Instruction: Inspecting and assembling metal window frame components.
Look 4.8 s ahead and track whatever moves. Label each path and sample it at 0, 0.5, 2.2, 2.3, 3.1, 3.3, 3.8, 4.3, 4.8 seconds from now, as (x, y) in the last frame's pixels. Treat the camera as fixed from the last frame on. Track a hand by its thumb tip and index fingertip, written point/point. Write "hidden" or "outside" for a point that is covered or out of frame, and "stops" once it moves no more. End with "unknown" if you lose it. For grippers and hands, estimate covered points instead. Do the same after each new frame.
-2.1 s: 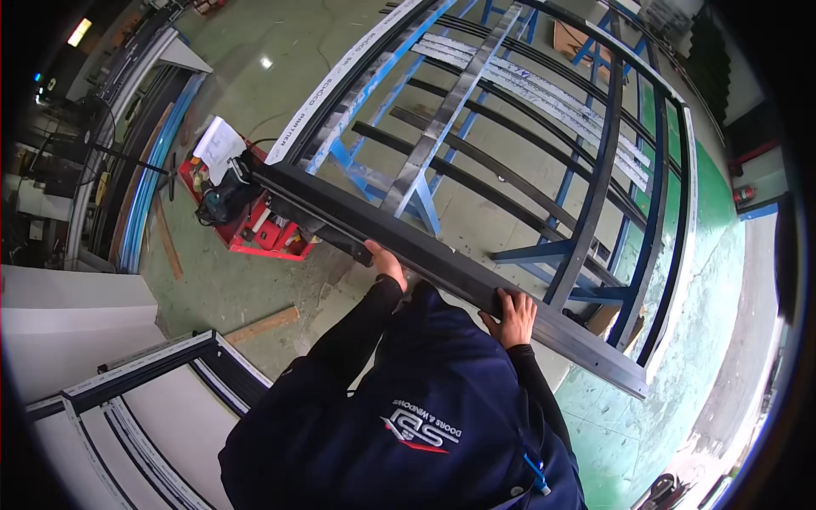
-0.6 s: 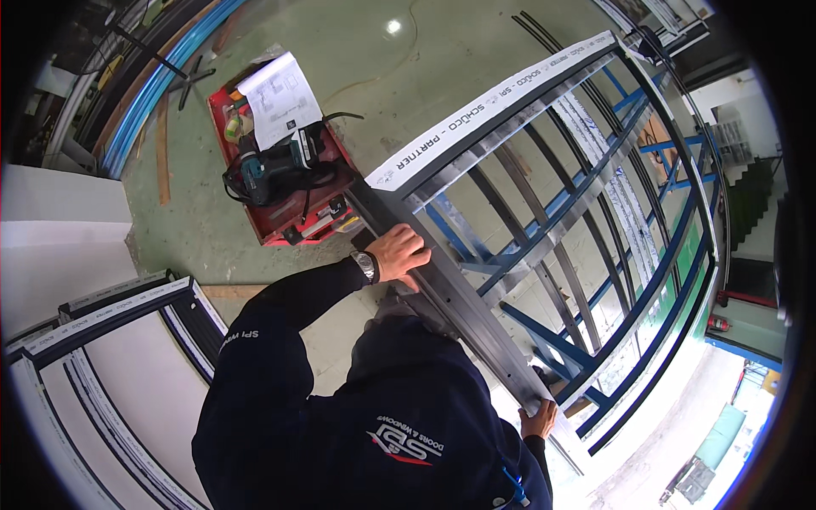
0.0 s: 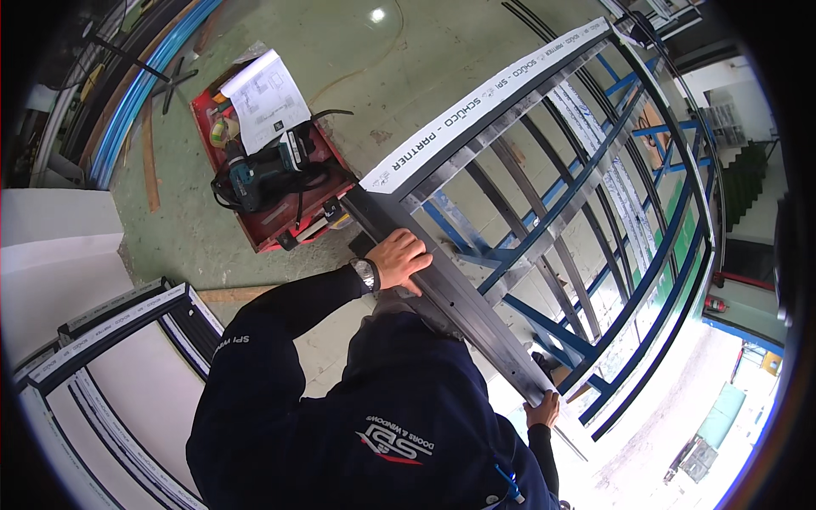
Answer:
long dark metal sill profile: (453, 303) (468, 312) (556, 410) (557, 411) (567, 424) (574, 438) (584, 445) stops
left hand: (418, 292)/(427, 259) (421, 292)/(428, 259) (512, 390)/(550, 376) (511, 390)/(549, 377) (520, 393)/(553, 372) (552, 430)/(580, 409) (565, 445)/(591, 431) stops
right hand: (527, 406)/(547, 394) (527, 407)/(547, 395) (531, 401)/(557, 390) (534, 408)/(563, 398) (590, 455)/(579, 451) (589, 455)/(578, 452) (576, 458)/(579, 441) (574, 448)/(586, 437) (571, 459)/(577, 447)

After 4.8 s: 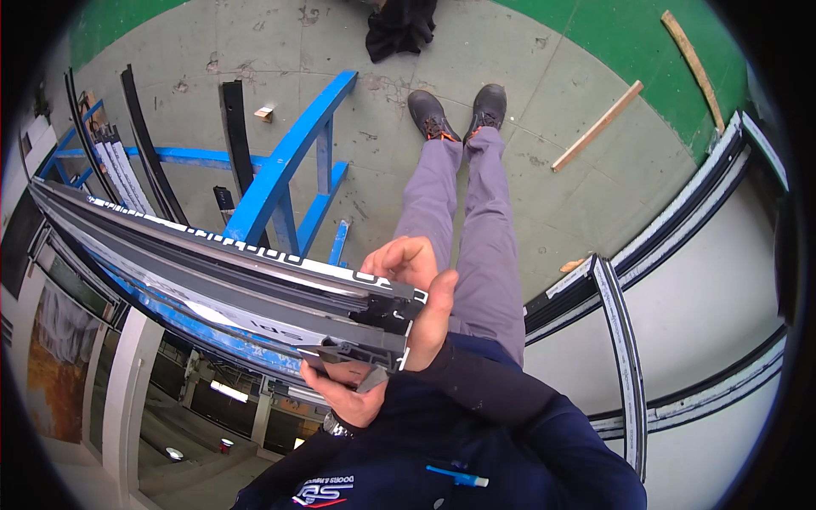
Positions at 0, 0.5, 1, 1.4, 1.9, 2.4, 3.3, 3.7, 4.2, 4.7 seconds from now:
long dark metal sill profile: (349, 372) (350, 374) (351, 381) (359, 393) (373, 414) (343, 440) (345, 472) (338, 468) (343, 377) (341, 407)
left hand: (386, 367)/(302, 359) (385, 370)/(300, 362) (380, 374)/(309, 355) (374, 379)/(312, 358) (362, 382)/(315, 359) (355, 387)/(323, 365) (362, 407)/(346, 395) (362, 397)/(353, 392) (378, 367)/(302, 360) (331, 415)/(299, 416)
right hand: (473, 281)/(392, 266) (400, 334)/(405, 308) (408, 333)/(409, 314) (408, 277)/(335, 305) (408, 282)/(383, 326) (403, 342)/(385, 326) (411, 293)/(404, 282) (415, 284)/(407, 270) (345, 391)/(374, 320) (334, 373)/(334, 304)

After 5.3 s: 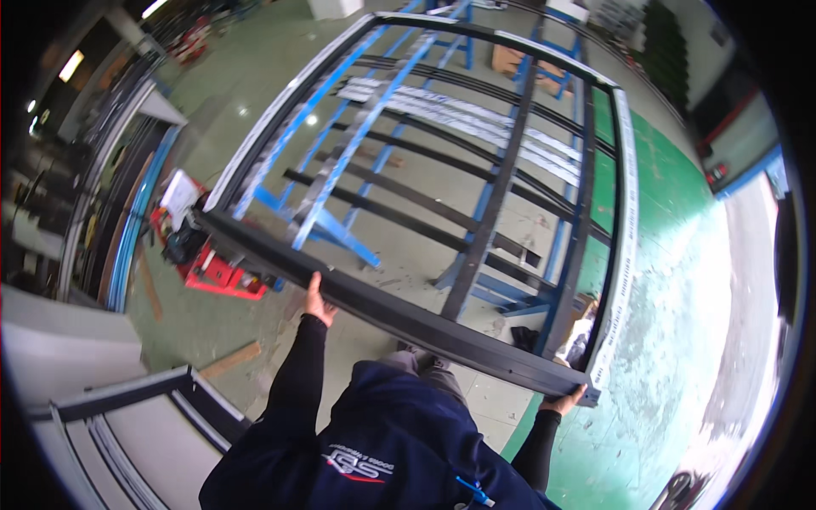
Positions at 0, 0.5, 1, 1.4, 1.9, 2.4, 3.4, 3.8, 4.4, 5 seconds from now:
long dark metal sill profile: (383, 315) (418, 329) (392, 328) (365, 317) (355, 312) (378, 335) (401, 345) (398, 343) (448, 353) (459, 360)
left hand: (315, 273)/(327, 278) (307, 268)/(322, 271) (310, 283)/(323, 284) (290, 274)/(301, 277) (283, 268)/(275, 279) (281, 278)/(287, 280) (258, 265)/(271, 271) (263, 265)/(272, 279) (487, 395)/(493, 354) (482, 391)/(493, 356)
right hand: (589, 386)/(579, 374) (588, 387)/(578, 377) (592, 391)/(581, 379) (592, 389)/(585, 379) (595, 389)/(587, 380) (589, 401)/(578, 391) (583, 403)/(573, 393) (581, 404)/(571, 394) (581, 403)/(571, 395) (584, 397)/(572, 391)

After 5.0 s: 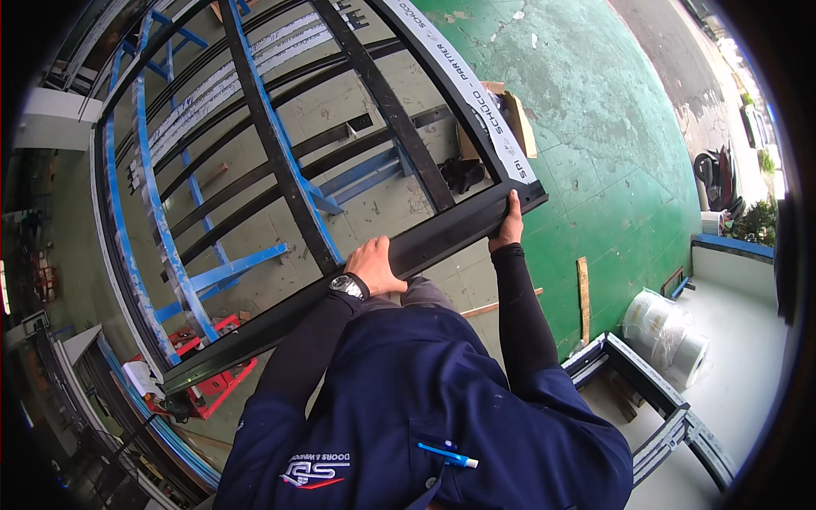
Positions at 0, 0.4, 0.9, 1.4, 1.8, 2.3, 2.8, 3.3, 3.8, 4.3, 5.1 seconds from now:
long dark metal sill profile: (357, 278) (359, 272) (314, 298) (306, 307) (323, 297) (309, 307) (288, 321) (296, 320) (283, 325) (264, 328) (243, 334)
left hand: (402, 282)/(382, 244) (399, 277)/(380, 241) (399, 283)/(384, 247) (394, 285)/(377, 250) (394, 285)/(376, 251) (397, 289)/(385, 250) (394, 294)/(382, 254) (220, 327)/(205, 350) (213, 359)/(224, 344) (209, 351)/(220, 337) (199, 338)/(212, 368)
right hand: (514, 191)/(500, 193) (517, 190)/(500, 190) (436, 232)/(414, 228) (421, 234)/(398, 233) (467, 246)/(446, 242) (445, 252)/(437, 254) (420, 277)/(401, 236) (422, 277)/(409, 237) (419, 277)/(406, 237) (416, 269)/(401, 228) (420, 269)/(402, 228)

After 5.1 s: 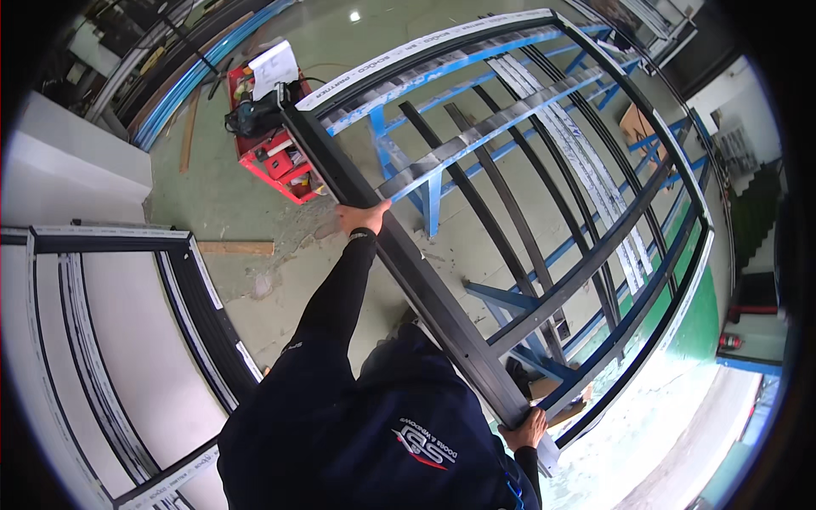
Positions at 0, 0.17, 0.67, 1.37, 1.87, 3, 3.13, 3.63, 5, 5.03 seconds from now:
long dark metal sill profile: (411, 272) (405, 267) (441, 329) (483, 392) (493, 408) (507, 426) (495, 381) (502, 416) (523, 453) (524, 450)
left hand: (386, 202)/(341, 211) (383, 204)/(341, 211) (367, 202)/(354, 211) (440, 368)/(485, 358) (437, 366)/(479, 366) (439, 367)/(469, 366) (438, 367)/(466, 364) (437, 369)/(468, 363) (498, 461)/(544, 445) (499, 458)/(543, 443)
right hand: (503, 428)/(533, 410) (505, 426)/(536, 407) (494, 425)/(526, 407) (494, 439)/(521, 424) (490, 438)/(519, 428) (525, 473)/(514, 463) (512, 465)/(522, 478) (499, 449)/(529, 448) (519, 453)/(533, 450) (519, 452)/(534, 449)

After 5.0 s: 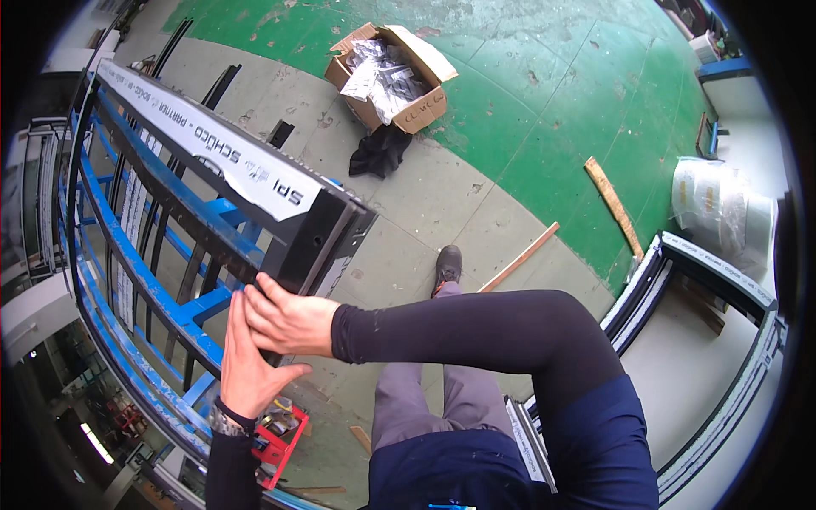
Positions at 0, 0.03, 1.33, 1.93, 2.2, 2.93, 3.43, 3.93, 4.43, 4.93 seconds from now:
long dark metal sill profile: (274, 325) (270, 322) (290, 309) (284, 352) (292, 301) (297, 314) (296, 319) (288, 318) (271, 395) (274, 374)
left hand: (305, 370)/(237, 294) (302, 366)/(235, 301) (286, 352)/(239, 321) (263, 345)/(239, 318) (266, 345)/(238, 319) (290, 359)/(242, 330) (291, 365)/(236, 334) (291, 363)/(238, 324) (285, 385)/(236, 351) (286, 362)/(238, 329)
right hand: (274, 337)/(253, 314) (272, 339)/(250, 315) (370, 216)/(303, 226) (364, 237)/(366, 221) (350, 229)/(362, 220) (351, 239)/(371, 231) (358, 244)/(360, 236) (354, 248)/(356, 238) (476, 297)/(474, 303) (478, 398)/(486, 411)

